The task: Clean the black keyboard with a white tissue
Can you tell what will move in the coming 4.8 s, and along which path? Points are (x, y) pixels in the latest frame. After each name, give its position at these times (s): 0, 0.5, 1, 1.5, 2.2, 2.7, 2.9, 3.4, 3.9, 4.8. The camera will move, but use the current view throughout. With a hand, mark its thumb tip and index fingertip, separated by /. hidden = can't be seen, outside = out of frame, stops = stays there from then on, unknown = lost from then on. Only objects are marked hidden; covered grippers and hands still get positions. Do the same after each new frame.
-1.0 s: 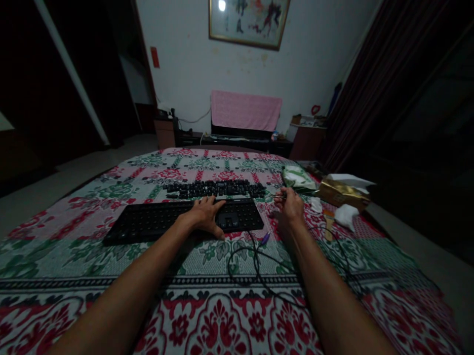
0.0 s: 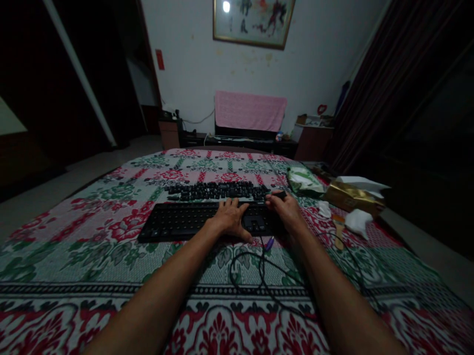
black-handled keycap puller: (278, 196) (276, 197) (271, 213) (269, 216) (269, 215) (270, 217) (271, 215) (274, 212) (272, 211) (268, 214)
left hand: (252, 244)/(249, 206) (241, 240)/(238, 204) stops
right hand: (269, 196)/(273, 193) (269, 198)/(270, 196) (265, 222)/(263, 217) (266, 225)/(262, 222) (266, 225)/(262, 222) (265, 226)/(262, 224) (266, 225)/(263, 222) (266, 220)/(266, 217) (264, 217)/(266, 216) (262, 216)/(262, 218)

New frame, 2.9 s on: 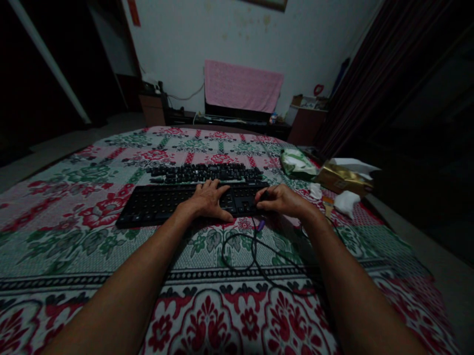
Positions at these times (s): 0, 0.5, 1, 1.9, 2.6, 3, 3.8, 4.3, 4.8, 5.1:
black-handled keycap puller: (264, 196) (267, 194) (266, 192) (261, 196) (264, 202) (256, 202) (265, 197) (259, 184) (271, 178) (253, 186)
left hand: (233, 221)/(230, 187) (233, 221)/(230, 187) (233, 221)/(230, 187) (233, 221)/(229, 187) (233, 221)/(229, 188) (233, 221)/(229, 188) (233, 222)/(230, 188) (243, 211)/(242, 185) (237, 194)/(240, 190) (239, 193)/(244, 187)
right hand: (259, 207)/(256, 204) (259, 202)/(258, 199) (256, 198)/(258, 198) (255, 198)/(255, 200) (255, 202)/(255, 205) (251, 205)/(252, 209) (257, 199)/(258, 203) (251, 186)/(251, 190) (263, 176)/(260, 179) (244, 188)/(243, 193)

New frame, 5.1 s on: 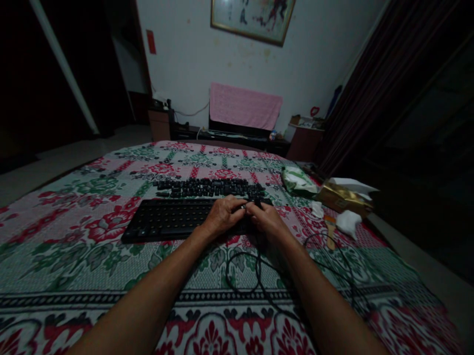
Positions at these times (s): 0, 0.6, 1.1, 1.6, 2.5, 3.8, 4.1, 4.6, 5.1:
black-handled keycap puller: (257, 204) (269, 190) (254, 189) (248, 188) (270, 192) (259, 218) (260, 216) (263, 210) (265, 206)
black keycap: (245, 207) (257, 196) (247, 196) (244, 195) hidden hidden hidden hidden hidden
left hand: (243, 210)/(248, 204) (228, 209)/(228, 199) (233, 211)/(227, 206) (233, 212)/(226, 206) (238, 242)/(232, 203) (236, 244)/(233, 204) (235, 243)/(233, 204) (235, 243)/(233, 205) (247, 233)/(246, 210)
right hand: (249, 205)/(247, 210) (257, 195)/(259, 195) (248, 195)/(249, 193) (246, 196)/(247, 195) (265, 192)/(261, 197) (254, 227)/(251, 228) (251, 220)/(252, 226) (257, 215)/(256, 220) (258, 205)/(255, 211)

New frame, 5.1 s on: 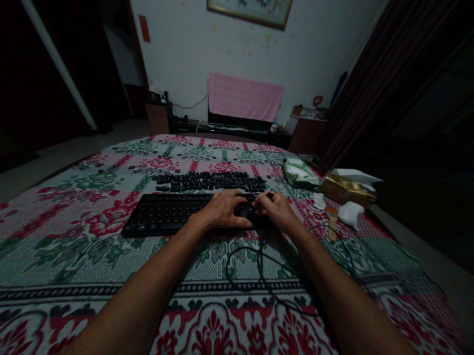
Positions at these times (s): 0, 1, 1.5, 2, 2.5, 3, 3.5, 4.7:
black-handled keycap puller: (266, 198) (268, 196) (260, 203) (260, 204) (250, 181) (245, 184) (244, 183) (254, 175)
black keycap: (250, 207) (243, 202) (245, 205) (246, 207) (242, 186) (239, 188) (240, 188) hidden
left hand: (248, 225)/(247, 203) (245, 210)/(239, 209) (246, 210)/(245, 208) (248, 215)/(247, 206) (234, 202)/(234, 201) stops
right hand: (258, 197)/(255, 204) (263, 194)/(260, 197) (245, 205)/(246, 210) (249, 209)/(251, 213) (244, 185)/(243, 183) (243, 189)/(239, 183) (242, 190)/(241, 185) (257, 168)/(251, 174)

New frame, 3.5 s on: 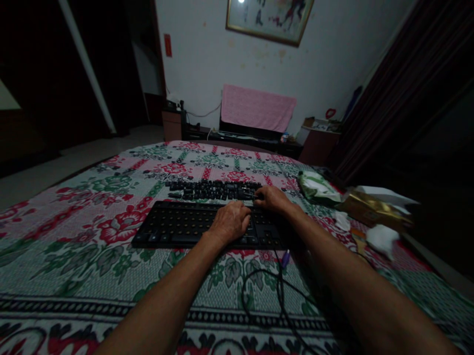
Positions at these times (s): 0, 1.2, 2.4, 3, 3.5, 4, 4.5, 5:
black-handled keycap puller: (259, 195) (272, 188) (271, 221) (271, 224) (269, 226) (274, 226) (274, 227) (268, 224)
left hand: (249, 216)/(248, 216) (249, 216)/(249, 214) (235, 252)/(236, 211) stops
right hand: (257, 202)/(255, 197) (275, 181)/(268, 187) (263, 231)/(259, 230) (264, 234)/(258, 233) (260, 235)/(256, 236) (265, 234)/(260, 231) (265, 233)/(263, 230) (261, 232)/(258, 233)

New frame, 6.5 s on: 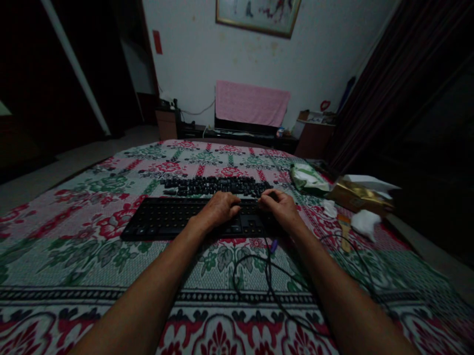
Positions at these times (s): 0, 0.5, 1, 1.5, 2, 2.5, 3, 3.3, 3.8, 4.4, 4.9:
black-handled keycap puller: (269, 197) (259, 202) (252, 209) (270, 184) (248, 189) (247, 190) (262, 183) (271, 185) (277, 190) (269, 202) (264, 207)
black keycap: (241, 203) (244, 199) (243, 209) (259, 191) (242, 194) (241, 194) hidden hidden hidden hidden hidden
left hand: (238, 208)/(241, 208) (243, 206)/(244, 193) (244, 211)/(247, 198) (224, 203)/(226, 200) (227, 205)/(228, 204) (227, 206)/(227, 204) (235, 222)/(231, 204) (224, 245)/(225, 202) (229, 245)/(231, 202) (239, 243)/(236, 204) (240, 243)/(238, 204)
right hand: (261, 195)/(263, 195) (252, 207)/(248, 203) (246, 214)/(241, 211) (260, 189)/(261, 186) (244, 196)/(243, 191) (244, 196)/(242, 192) (258, 182)/(252, 183) (272, 179)/(264, 181) (283, 177)/(273, 184) (258, 202)/(257, 205) (256, 207)/(252, 207)

